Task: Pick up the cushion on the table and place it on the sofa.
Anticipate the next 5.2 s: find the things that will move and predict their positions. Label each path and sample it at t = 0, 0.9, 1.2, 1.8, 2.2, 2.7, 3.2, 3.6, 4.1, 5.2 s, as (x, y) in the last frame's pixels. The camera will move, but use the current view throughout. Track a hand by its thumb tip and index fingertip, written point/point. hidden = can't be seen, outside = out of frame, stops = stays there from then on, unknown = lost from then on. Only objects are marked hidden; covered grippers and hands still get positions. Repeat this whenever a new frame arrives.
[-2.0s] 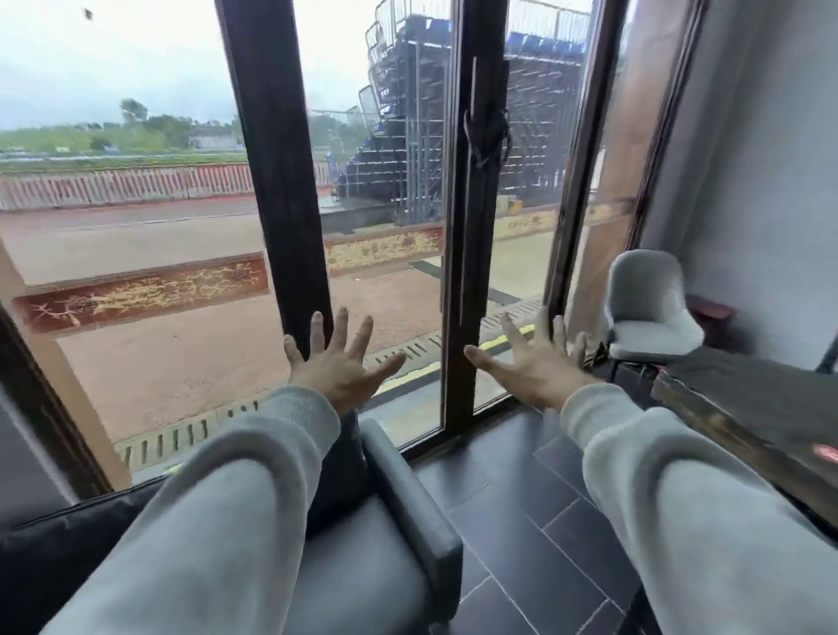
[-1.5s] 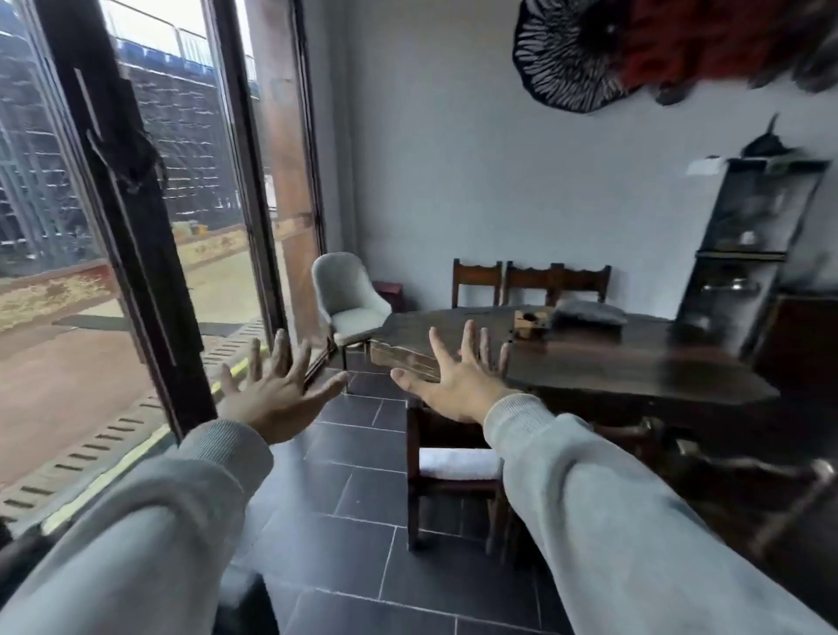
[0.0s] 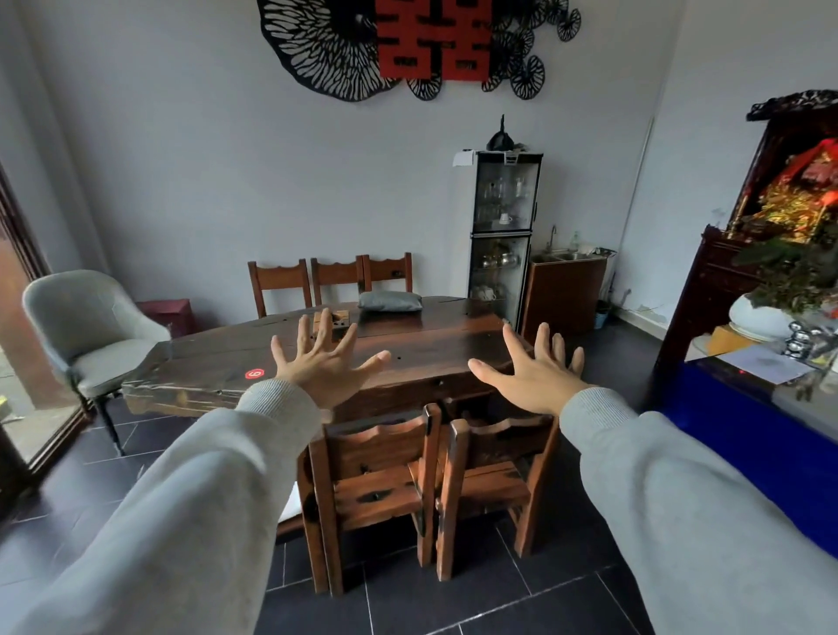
gray rectangular cushion: (390, 302) (390, 302) (390, 302) (390, 302) (390, 302) (392, 301) (390, 308) (398, 324) (409, 358) (409, 349)
left hand: (390, 356)/(360, 321) (400, 284)/(383, 275) (406, 280)/(391, 274) (391, 300)/(387, 300) (392, 326)/(385, 323) (392, 328)/(386, 323) (392, 330)/(386, 325) (389, 341)/(384, 339) (370, 370)/(361, 368) (384, 341)/(367, 347)
right hand: (471, 361)/(505, 324) (432, 279)/(450, 270) (424, 274)/(438, 267) (402, 292)/(415, 290) (395, 316)/(403, 305) (395, 312)/(393, 295) (399, 313)/(394, 307) (410, 329)/(401, 320) (429, 370)/(415, 356) (434, 340)/(449, 339)

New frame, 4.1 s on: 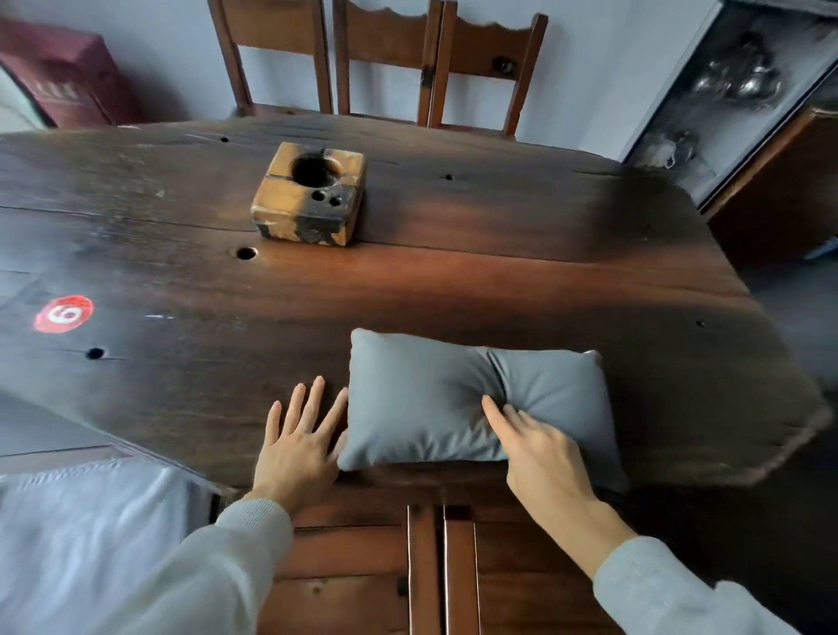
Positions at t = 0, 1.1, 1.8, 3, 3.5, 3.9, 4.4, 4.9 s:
left hand: (347, 435)/(335, 386) (406, 387)/(353, 353) unknown
right hand: (531, 479)/(500, 412) (582, 392)/(622, 373) unknown

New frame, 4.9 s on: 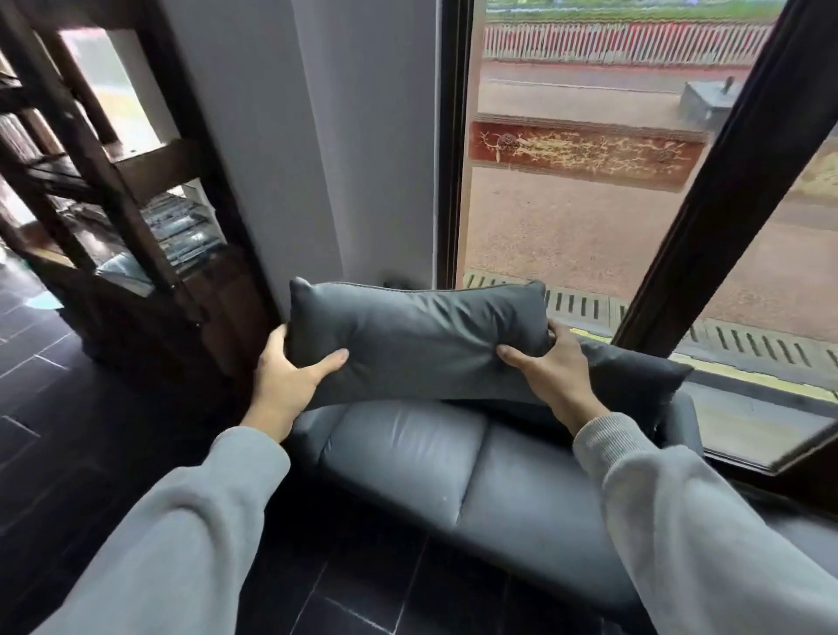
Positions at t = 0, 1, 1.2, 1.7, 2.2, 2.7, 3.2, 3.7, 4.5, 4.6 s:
gray rectangular cushion: (419, 343) (355, 364) (357, 386) (354, 392) (358, 395) (359, 389) (363, 384) (363, 384) hidden hidden
left hand: (348, 354)/(302, 321) (332, 392)/(293, 397) (343, 415)/(308, 421) (351, 430)/(321, 433) (353, 424)/(325, 429) (348, 427)/(328, 407) (340, 415)/(311, 404) (286, 343)/(227, 346) outside unknown
right hand: (496, 349)/(531, 320) (390, 352)/(394, 331) (390, 373)/(393, 355) (378, 378)/(375, 357) (380, 378)/(385, 362) (384, 392)/(366, 367) (383, 381)/(370, 357) (315, 326)/(309, 302) outside outside

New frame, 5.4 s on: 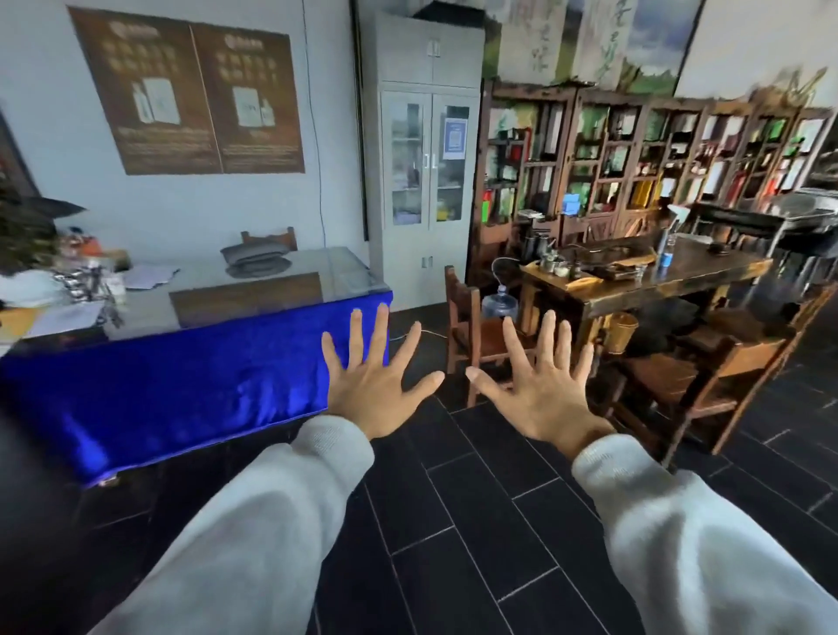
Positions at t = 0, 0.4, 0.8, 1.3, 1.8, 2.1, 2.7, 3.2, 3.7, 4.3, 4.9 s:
gray rectangular cushion: (255, 253) (255, 253) (255, 253) (255, 253) (255, 253) (255, 253) (255, 253) (255, 253) (257, 252) (274, 273) (279, 284)
left hand: (439, 372)/(414, 320) (406, 297)/(376, 262) (354, 278)/(326, 255) (295, 238)/(276, 229) (281, 251)/(269, 247) (272, 245)/(260, 241) (264, 259)/(256, 260) (268, 277)/(260, 277) (267, 273)/(261, 274) (250, 292)/(244, 288) (242, 290)/(238, 292)
right hand: (473, 366)/(510, 315) (429, 290)/(448, 255) (377, 274)/(392, 246) (325, 240)/(338, 228) (304, 245)/(315, 234) (291, 237)/(300, 230) (269, 247)/(274, 241) (257, 257)/(251, 239) (263, 253)/(253, 242) (281, 277)/(272, 264) (291, 270)/(300, 265)

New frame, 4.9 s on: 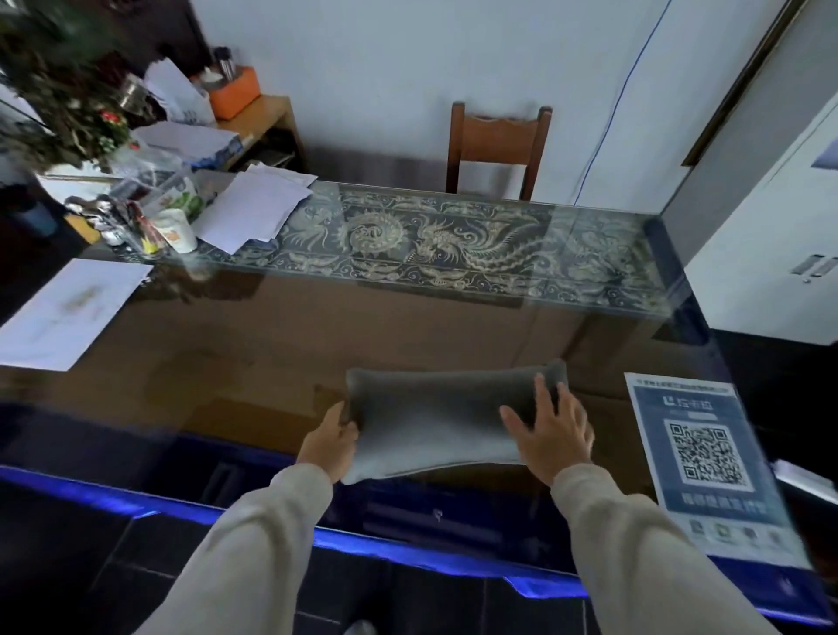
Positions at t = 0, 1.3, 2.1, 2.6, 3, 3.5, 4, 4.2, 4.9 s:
gray rectangular cushion: (454, 420) outside hidden hidden hidden hidden hidden hidden hidden
right hand: (505, 410)/(539, 375) outside unknown

